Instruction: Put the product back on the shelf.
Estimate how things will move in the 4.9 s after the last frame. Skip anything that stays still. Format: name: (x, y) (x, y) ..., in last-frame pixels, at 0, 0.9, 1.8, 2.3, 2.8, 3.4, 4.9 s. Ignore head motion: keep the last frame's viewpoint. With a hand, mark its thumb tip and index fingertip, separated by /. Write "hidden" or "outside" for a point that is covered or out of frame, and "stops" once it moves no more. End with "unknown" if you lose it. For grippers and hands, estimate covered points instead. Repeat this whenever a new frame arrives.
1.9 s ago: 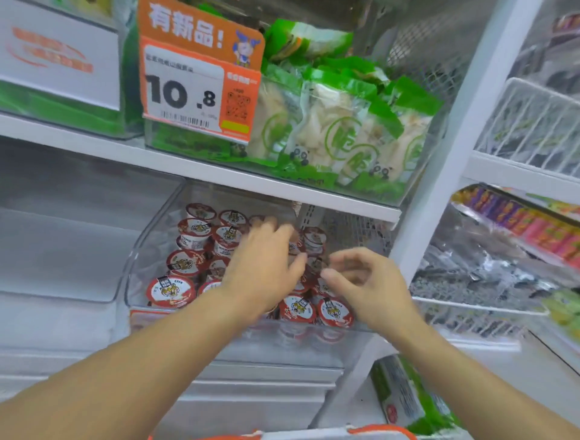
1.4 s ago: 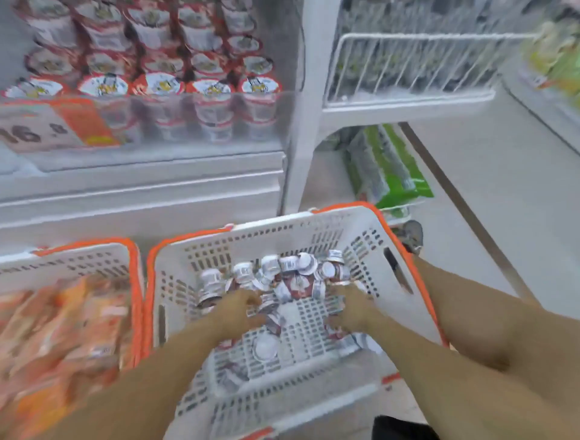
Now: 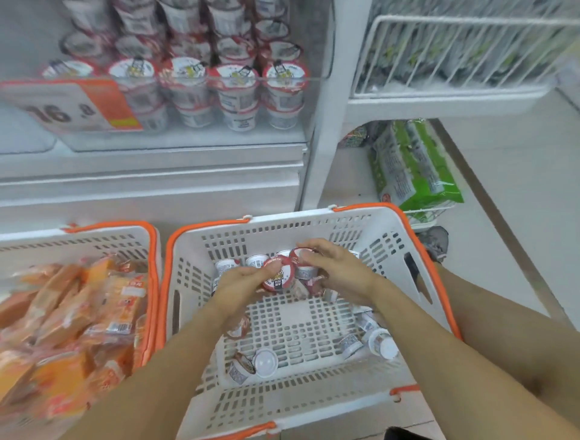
small white cup with red lid: (306, 263) (238, 140) (268, 14) stops
small white cup with red lid: (277, 274) (157, 165) (139, 90) (137, 53) outside (132, 27) hidden
small white cup with red lid: hidden (139, 204) (119, 127) (93, 95) outside (70, 20) hidden
left hand: (282, 266)/(279, 280) (167, 136)/(182, 176) (123, 48)/(149, 90) outside/(172, 62) outside (84, 27)/(72, 9) (269, 324)/(266, 297)
right hand: (299, 256)/(295, 247) (201, 176)/(217, 123) (264, 27)/(265, 2) (121, 87)/outside (119, 3)/outside (136, 35)/(136, 2) (295, 318)/(301, 302)

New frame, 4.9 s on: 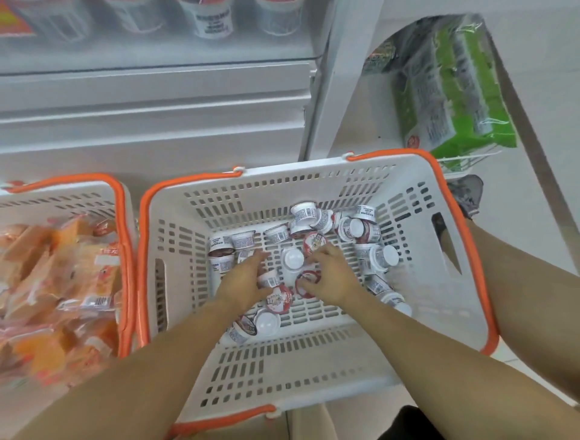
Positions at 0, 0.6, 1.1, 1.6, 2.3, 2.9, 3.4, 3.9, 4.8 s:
small white cup with red lid: (279, 298) (277, 304) (259, 289) (250, 305) (250, 289) (246, 286) (232, 276) (199, 264) outside
small white cup with red lid: hidden hidden hidden (271, 294) (268, 282) (265, 260) (245, 237) (197, 216) outside
small white cup with red lid: (307, 282) (300, 284) (301, 286) (301, 286) (296, 274) (288, 244) (271, 225) (260, 202) outside
left hand: (270, 288)/(267, 259) (286, 322)/(277, 288) (271, 303)/(260, 273) (265, 311)/(256, 286) (269, 294)/(261, 273) (266, 277)/(261, 252) (217, 224)/(255, 233) (197, 205)/(227, 215) outside
right hand: (299, 282)/(306, 264) (311, 294)/(313, 256) (291, 277)/(309, 276) (297, 269)/(301, 272) (291, 269)/(299, 268) (273, 231)/(264, 240) (254, 213)/(253, 208) (256, 173)/(230, 201) outside

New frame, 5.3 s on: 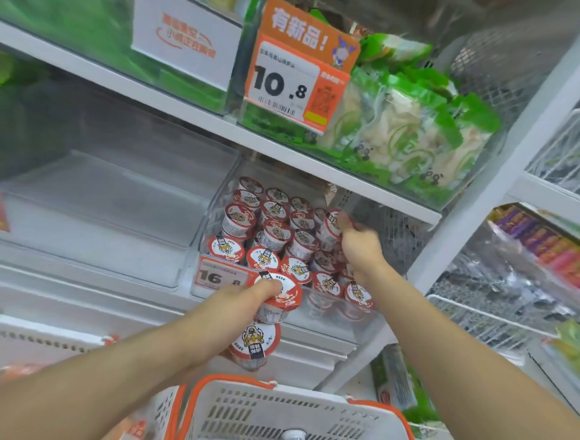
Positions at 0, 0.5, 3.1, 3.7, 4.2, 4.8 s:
small white cup with red lid: (254, 348) (257, 346) (259, 341) (260, 339) (260, 341) (265, 343)
small white cup with red lid: (333, 227) (332, 254) (326, 259) stops
right hand: (341, 212)/(335, 225) (322, 257)/(336, 232) (318, 217)/(317, 220) (274, 243)/(274, 225) (276, 240)/(277, 216) (256, 237)/(269, 203)

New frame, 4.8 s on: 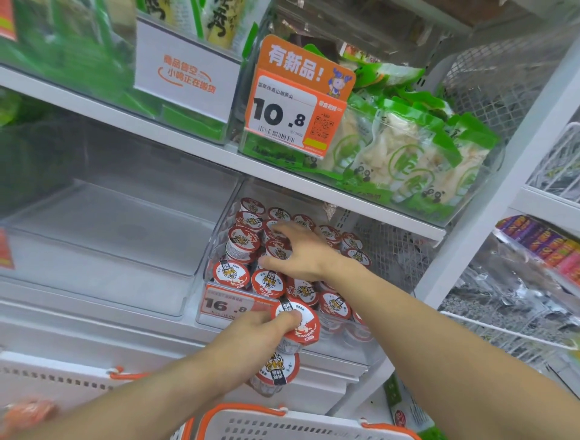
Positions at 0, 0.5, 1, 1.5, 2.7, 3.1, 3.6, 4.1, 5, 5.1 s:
small white cup with red lid: (275, 372) (280, 371) (272, 369) (277, 372) (283, 369) (363, 334) (308, 271) (262, 267) (236, 263) (236, 263)
small white cup with red lid: (295, 327) (300, 326) (296, 326) (297, 327) (302, 325) (370, 297) (358, 273) (360, 286) (366, 282) (366, 282)
left hand: (297, 308)/(286, 329) (299, 303)/(304, 325) (293, 302)/(300, 323) (297, 303)/(303, 322) (309, 303)/(305, 323) (393, 275)/(378, 306) (322, 294)/(305, 261) (259, 286)/(280, 251) (293, 332)/(295, 332) (296, 424)/(296, 426)
right hand: (260, 259)/(271, 224) (259, 226)/(274, 211) (259, 235)/(267, 218) (267, 230)/(268, 221) (306, 244)/(295, 236) (386, 323)/(372, 280) (365, 283)/(368, 266) (352, 288)/(348, 277) (319, 419)/(319, 417) outside

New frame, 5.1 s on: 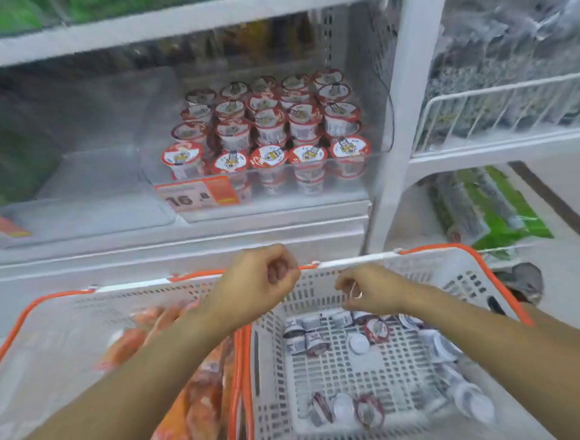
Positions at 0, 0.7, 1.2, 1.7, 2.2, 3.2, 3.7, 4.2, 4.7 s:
small white cup with red lid: (358, 344) (363, 350) (343, 355) (331, 384) (362, 384) (318, 175) (260, 158) (268, 157) (268, 157)
small white cup with red lid: (315, 344) (333, 349) (321, 357) (326, 384) (342, 388) (230, 231) (164, 203) (184, 187) (303, 130)
small white cup with red lid: (295, 345) hidden hidden (304, 378) (317, 392) (235, 274) (181, 250) (198, 240) (201, 144)
left hand: (294, 274)/(294, 275) (336, 361)/(323, 350) (317, 365)/(317, 344) (324, 386)/(303, 335) (328, 386)/(320, 370) (251, 222)/(261, 248) (161, 179)/(203, 216) (199, 168)/(222, 196) (240, 140)/(198, 121)
right hand: (345, 302)/(338, 290) (360, 362)/(366, 338) (342, 366)/(345, 343) (326, 405)/(324, 368) (351, 385)/(346, 368) (289, 180)/(285, 165) (210, 174)/(213, 159) (213, 184)/(165, 139) (288, 150)/(304, 109)

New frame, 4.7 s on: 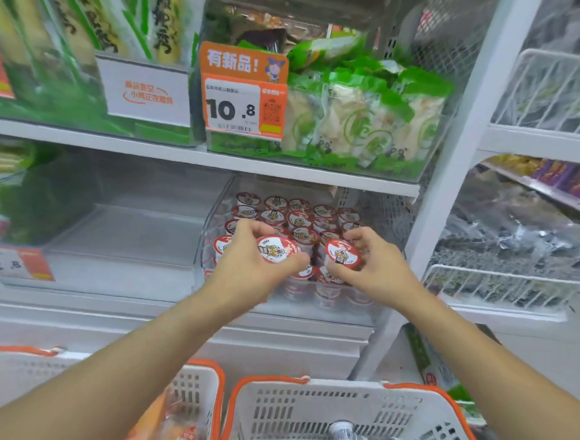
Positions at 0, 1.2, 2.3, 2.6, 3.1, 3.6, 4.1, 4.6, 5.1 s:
small white cup with red lid: (342, 256) (335, 266) stops
small white cup with red lid: (276, 251) hidden hidden hidden hidden hidden hidden (302, 260) (302, 260)
small white cup with red lid: hidden hidden outside outside outside outside outside (333, 383) (304, 307)
small white cup with red lid: hidden hidden hidden hidden hidden hidden outside (322, 420) (300, 347)
small white cup with red lid: hidden hidden outside outside outside outside outside (367, 366) (349, 281)
small white cup with red lid: hidden hidden hidden outside outside outside outside (364, 396) (342, 315)
left hand: (308, 258)/(273, 231) (317, 257)/(314, 235) outside outside outside outside outside (341, 373)/(345, 389) (329, 306)/(334, 316)
right hand: (325, 267)/(343, 239) (359, 264)/(359, 254) outside outside outside outside outside (362, 371)/(364, 359) (342, 295)/(352, 282)

